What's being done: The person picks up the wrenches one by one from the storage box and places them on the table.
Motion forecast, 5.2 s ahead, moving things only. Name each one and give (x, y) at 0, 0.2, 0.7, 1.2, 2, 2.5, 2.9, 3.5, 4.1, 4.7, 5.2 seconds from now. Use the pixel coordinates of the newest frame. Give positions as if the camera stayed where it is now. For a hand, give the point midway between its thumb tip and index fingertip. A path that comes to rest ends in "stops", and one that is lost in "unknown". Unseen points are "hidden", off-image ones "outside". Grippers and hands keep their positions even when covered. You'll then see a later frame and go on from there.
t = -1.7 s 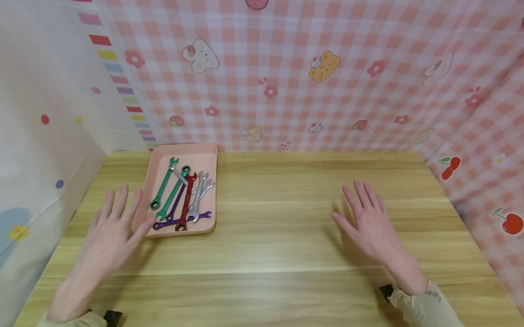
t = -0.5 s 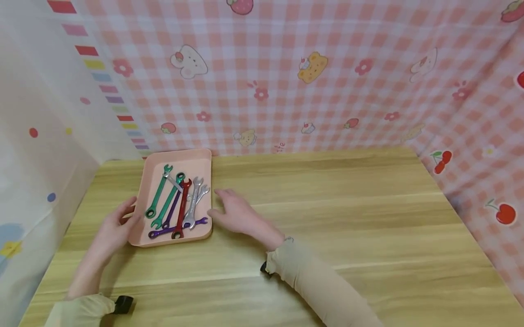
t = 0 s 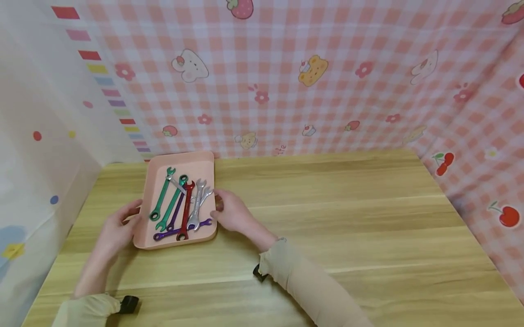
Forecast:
pink tray: (178, 200) (187, 200) (221, 199) (254, 196) (266, 201) stops
red wrench: (186, 211) (195, 211) (228, 211) (260, 209) (271, 214) stops
small silver wrench: (178, 186) (185, 186) (218, 187) (249, 186) (258, 190) stops
green wrench: (163, 193) (171, 194) (203, 193) (234, 191) (244, 195) stops
left hand: (146, 204) (155, 205) (189, 203) (221, 201) (232, 207) stops
right hand: (213, 200) (222, 199) (255, 201) (286, 202) (297, 208) (293, 197) (269, 184) (263, 180) stops

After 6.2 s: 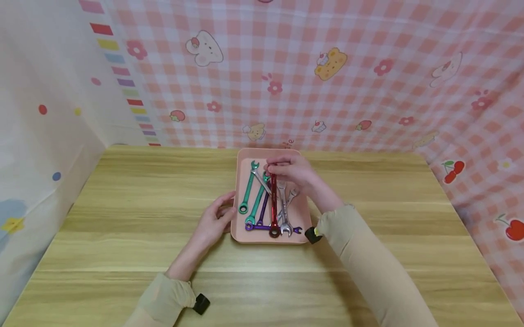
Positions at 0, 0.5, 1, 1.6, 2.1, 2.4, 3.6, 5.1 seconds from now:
red wrench: (274, 200) (307, 188) (342, 191) (335, 199) (326, 202) (319, 209) (315, 211) (316, 212)
right hand: (267, 165) (312, 151) (348, 154) (334, 164) (321, 167) (312, 175) (307, 178) (301, 166)

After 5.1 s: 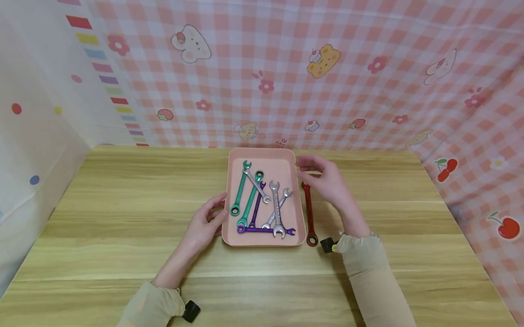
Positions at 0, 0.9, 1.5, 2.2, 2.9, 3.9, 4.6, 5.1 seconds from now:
small silver wrench: (257, 186) (257, 186) (257, 186) (257, 186) (259, 188) (257, 187) (297, 177) (333, 178)
right hand: (295, 166) (262, 165) (242, 162) (242, 168) (244, 169) (246, 162) (302, 154) (341, 152)

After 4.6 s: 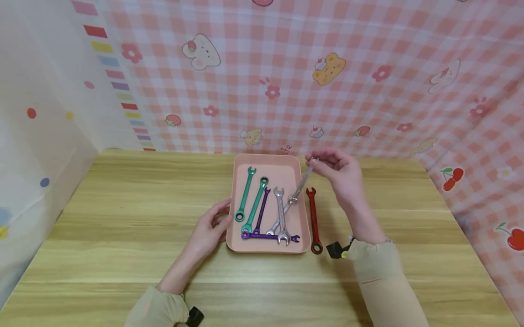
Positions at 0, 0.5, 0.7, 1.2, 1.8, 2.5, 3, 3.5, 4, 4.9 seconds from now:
small silver wrench: (303, 182) (338, 183) (345, 184) (339, 201) (333, 220) (330, 217) stops
right hand: (308, 159) (347, 157) (350, 158) (333, 173) (319, 191) (317, 193) (316, 193) (316, 192) (316, 192) (309, 181)

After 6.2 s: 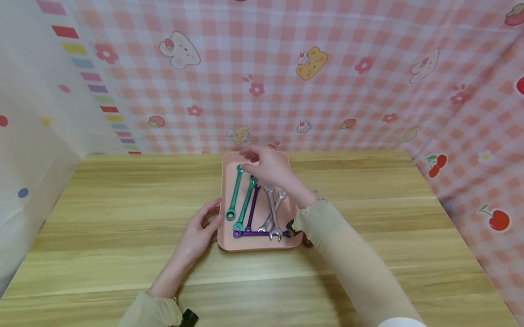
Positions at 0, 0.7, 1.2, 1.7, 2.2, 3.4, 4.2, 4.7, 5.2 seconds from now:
green wrench: (236, 192) (236, 192) (234, 194) (230, 198) (229, 200) (227, 202) (233, 190) (270, 180) (310, 185)
right hand: (241, 159) (236, 162) (231, 165) (230, 164) (230, 168) (225, 173) (231, 156) (273, 148) (316, 152)

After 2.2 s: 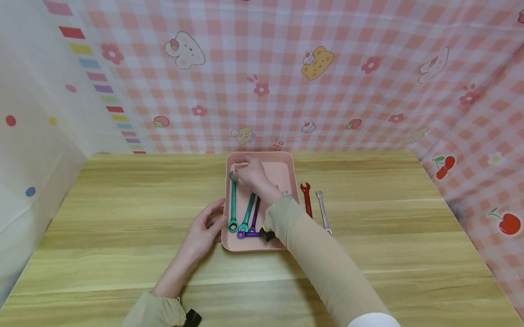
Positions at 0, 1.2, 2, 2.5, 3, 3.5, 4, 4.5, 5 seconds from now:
green wrench: (233, 201) (231, 203) (237, 190) (275, 181) (315, 186) (341, 193) (343, 203) (342, 209) (340, 214)
right hand: (234, 168) (229, 173) (235, 157) (277, 148) (321, 153) (338, 157) (336, 169) (333, 175) (330, 183)

